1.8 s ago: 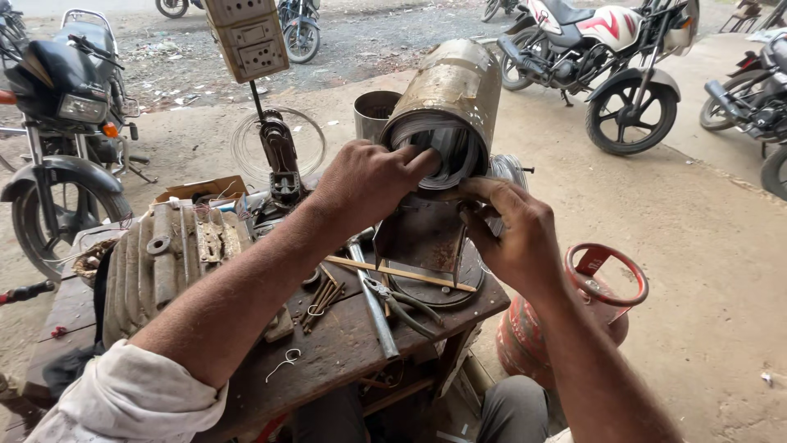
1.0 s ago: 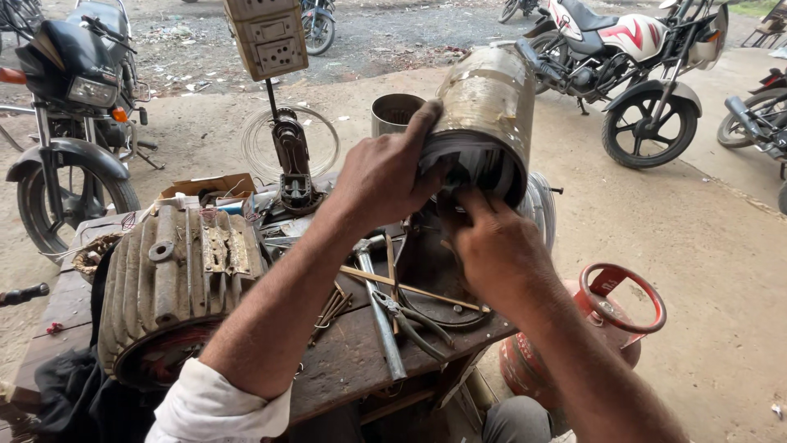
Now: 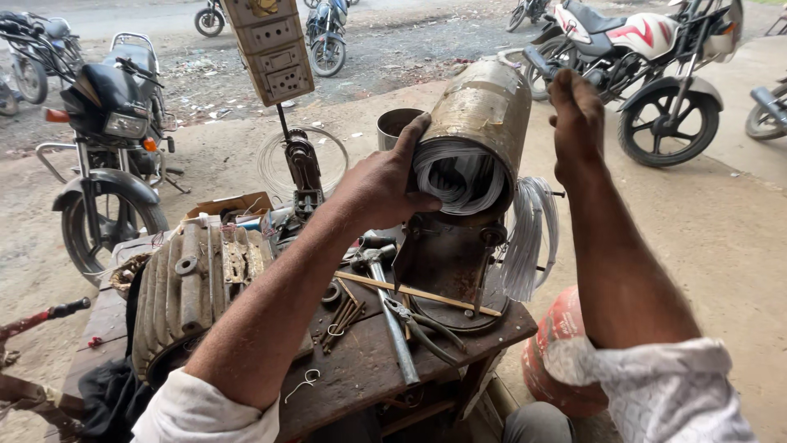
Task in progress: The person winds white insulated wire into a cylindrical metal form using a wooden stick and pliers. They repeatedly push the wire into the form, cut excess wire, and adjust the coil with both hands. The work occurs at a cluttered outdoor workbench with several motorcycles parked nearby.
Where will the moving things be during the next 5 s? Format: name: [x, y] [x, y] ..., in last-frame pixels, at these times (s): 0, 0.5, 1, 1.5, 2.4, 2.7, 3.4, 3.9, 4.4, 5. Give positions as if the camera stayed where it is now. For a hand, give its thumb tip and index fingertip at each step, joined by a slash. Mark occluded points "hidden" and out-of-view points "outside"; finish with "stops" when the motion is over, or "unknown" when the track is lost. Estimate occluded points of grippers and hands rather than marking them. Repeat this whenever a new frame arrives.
cylindrical metal stator with white windings: [477, 135] [479, 125] [466, 120] [472, 132] [478, 141] [484, 147] [476, 145] [481, 154] [476, 151] [485, 140]
rusty metal swivel stand: [450, 256] [442, 252] [435, 244] [436, 233] [464, 224] [471, 231] [473, 226] [480, 251] [466, 275] [476, 280]
hanging coil of white wire: [529, 236] [532, 201] [498, 185] [523, 225] [489, 282] [477, 301] [478, 293] [416, 277] [373, 271] [393, 220]
left hand: [433, 211]/[423, 113] [431, 194]/[428, 103] [423, 176]/[415, 106] [415, 166]/[416, 116] [415, 158]/[388, 114] [400, 150]/[386, 138] [399, 235]/[362, 182] [395, 222]/[344, 165] [486, 182]/[433, 116] [476, 151]/[527, 110]
right hand: [564, 66]/[557, 71] [529, 56]/[505, 76] [514, 56]/[495, 65] [539, 63]/[509, 88] [562, 102]/[545, 149] [576, 146]/[572, 151] [619, 186]/[586, 183] [502, 335]/[511, 297] [533, 217]/[560, 182] [532, 238]/[557, 209]

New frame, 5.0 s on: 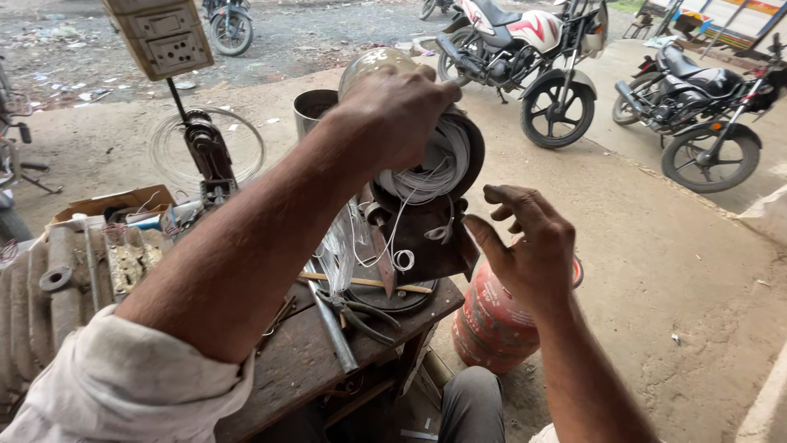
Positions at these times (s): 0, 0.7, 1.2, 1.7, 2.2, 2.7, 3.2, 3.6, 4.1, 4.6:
cylindrical metal stator with white windings: [412, 123] [408, 123] [407, 127] [404, 126] [398, 127] [396, 127] [393, 137] [394, 128] [397, 120] [381, 115]
left hand: [404, 134]/[452, 91] [414, 219]/[430, 193] [390, 202]/[414, 155] [375, 239]/[395, 152] [401, 222]/[418, 147] [389, 211]/[423, 141] [395, 203]/[422, 158] [390, 238]/[413, 178] [398, 218]/[402, 167] [396, 226]/[387, 177]
right hand: [465, 221]/[487, 190] [420, 202]/[420, 179] [415, 205]/[419, 176] [404, 200]/[411, 172] [426, 200]/[437, 182] [415, 212]/[422, 206] [424, 271]/[430, 260] [434, 207]/[437, 177] [429, 212]/[427, 196] [414, 209]/[415, 187]

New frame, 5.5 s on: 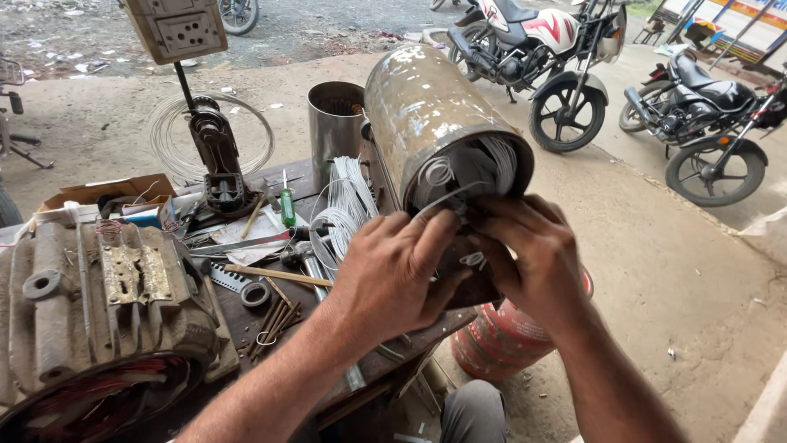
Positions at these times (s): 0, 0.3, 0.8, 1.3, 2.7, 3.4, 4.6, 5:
cylindrical metal stator with white windings: [445, 130] [442, 137] [459, 255] [459, 255] [474, 147] [469, 152] stops
dark pliers: [391, 345] [391, 345] [391, 345] [388, 340] [601, 330] [544, 180] hidden [487, 215]
left hand: [460, 271]/[446, 215] [463, 284]/[452, 221] [321, 362]/[293, 322] [382, 322]/[372, 275] [452, 246]/[472, 212] [419, 255]/[420, 236] [403, 279]/[421, 272] [399, 272]/[408, 272]
right hand: [481, 237]/[477, 222] [482, 256]/[472, 228] [424, 375]/[434, 372] [361, 354]/[376, 342] [564, 371]/[567, 356] [550, 222]/[568, 210] [526, 197]/[544, 201] [532, 235]/[542, 224]

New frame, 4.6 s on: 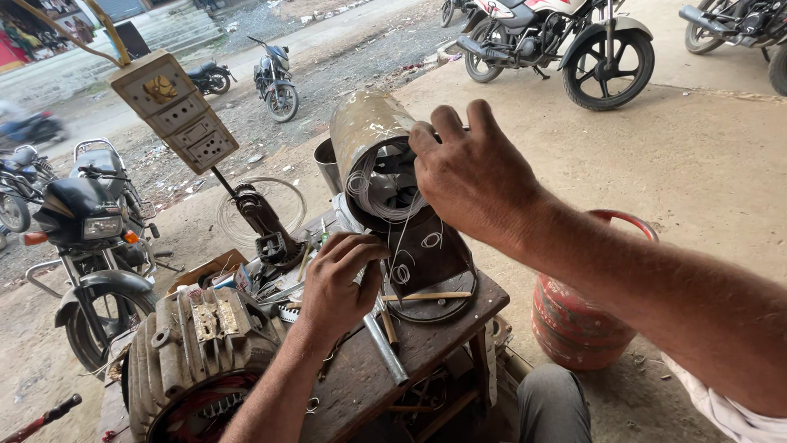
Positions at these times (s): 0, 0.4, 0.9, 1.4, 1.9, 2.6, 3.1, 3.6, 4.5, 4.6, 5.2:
cylindrical metal stator with white windings: [379, 150] [379, 150] [379, 150] [373, 150] [372, 144] [370, 146] [361, 156] [349, 176] [349, 176] [349, 176] [366, 143]
rusty metal swivel stand: [421, 256] [421, 256] [421, 256] [421, 256] [421, 256] [421, 256] [421, 256] [421, 256] [421, 256] [421, 256] [434, 236]
hanging coil of white wire: [347, 219] [347, 219] [347, 219] [347, 219] [347, 219] [347, 219] [347, 219] [347, 219] [347, 219] [347, 219] [347, 246]
dark pliers: hidden [423, 194] [402, 192] hidden hidden [377, 207] [483, 315] [381, 426] [410, 343] [428, 326] [540, 252]
folded white insulation sheet: hidden hidden hidden hidden [403, 197] [396, 217] [458, 347] [353, 367] [355, 335] stops
left hand: [375, 262]/[385, 253] [369, 257]/[374, 255] [362, 242]/[355, 220] [401, 239]/[415, 122] [394, 221]/[415, 130] [390, 192]/[404, 116] [401, 186]/[416, 121] unknown
right hand: [440, 169]/[455, 167] [462, 197]/[465, 186] [448, 192]/[456, 175] [448, 185]/[446, 175] [450, 172]/[442, 159] [475, 187]/[450, 173] [599, 307]/[604, 270] [429, 432]/outside [504, 388]/[495, 377] [524, 366]/[519, 360] [618, 297]/[616, 281]

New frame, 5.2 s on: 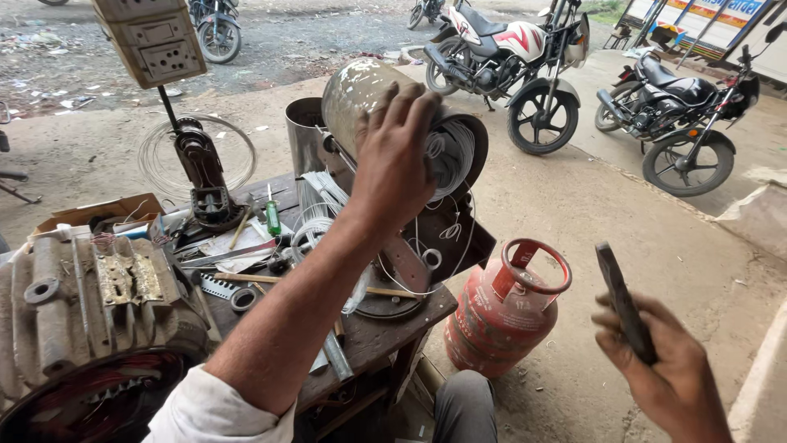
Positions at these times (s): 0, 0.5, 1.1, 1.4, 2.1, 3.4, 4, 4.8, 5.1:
cylindrical metal stator with white windings: [403, 129] [391, 126] [404, 128] [419, 132] [402, 128] [383, 125] [383, 121] [392, 129] [394, 130]
rusty metal swivel stand: [424, 244] [418, 247] [409, 251] stops
hanging coil of white wire: [330, 234] [340, 263] [335, 268] stops
dark pliers: [625, 302] [560, 252] [567, 238] [556, 227] [508, 179] [479, 192] [476, 180] [480, 169] [484, 182]
left hand: [415, 159]/[433, 96] [454, 151]/[517, 93] [469, 167]/[528, 118] [446, 167]/[524, 115] [459, 161]/[515, 115] [426, 202]/[487, 94] [419, 200]/[488, 87] stops
right hand: [599, 341]/[595, 325] [553, 288]/[558, 270] [571, 274]/[586, 250] [564, 262]/[583, 241] [533, 203]/[543, 201] [523, 213]/[524, 217] [514, 200]/[512, 201] [513, 186]/[509, 185] [526, 199]/[522, 202]

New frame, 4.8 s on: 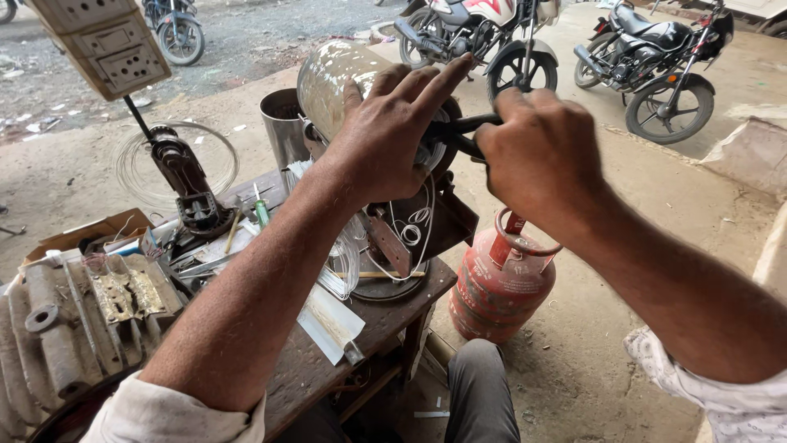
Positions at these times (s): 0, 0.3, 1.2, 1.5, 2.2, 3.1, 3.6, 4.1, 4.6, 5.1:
cylindrical metal stator with white windings: [375, 105] [377, 105] [371, 100] [376, 105] [371, 102] [361, 108] [360, 111] [366, 108] [359, 102] [355, 104]
dark pliers: [467, 134] [472, 147] [464, 156] [474, 163] [464, 134] [471, 169] [462, 155] [472, 172] [460, 176] [436, 149]
left hand: [412, 171]/[466, 48] [410, 168]/[462, 52] [396, 170]/[452, 63] [404, 174]/[451, 65] [395, 174]/[448, 58] [400, 171]/[443, 59] [395, 178]/[439, 57] [385, 173]/[438, 65] [378, 171]/[427, 64] [383, 159]/[421, 61]
right hand: [501, 147]/[497, 147] [515, 158]/[512, 162] [517, 172]/[518, 175] [521, 179]/[525, 180] [502, 145]/[498, 148] [511, 200]/[521, 184] [502, 179]/[508, 169] [526, 198]/[537, 187] [526, 207]/[533, 195] [477, 172]/[480, 156]

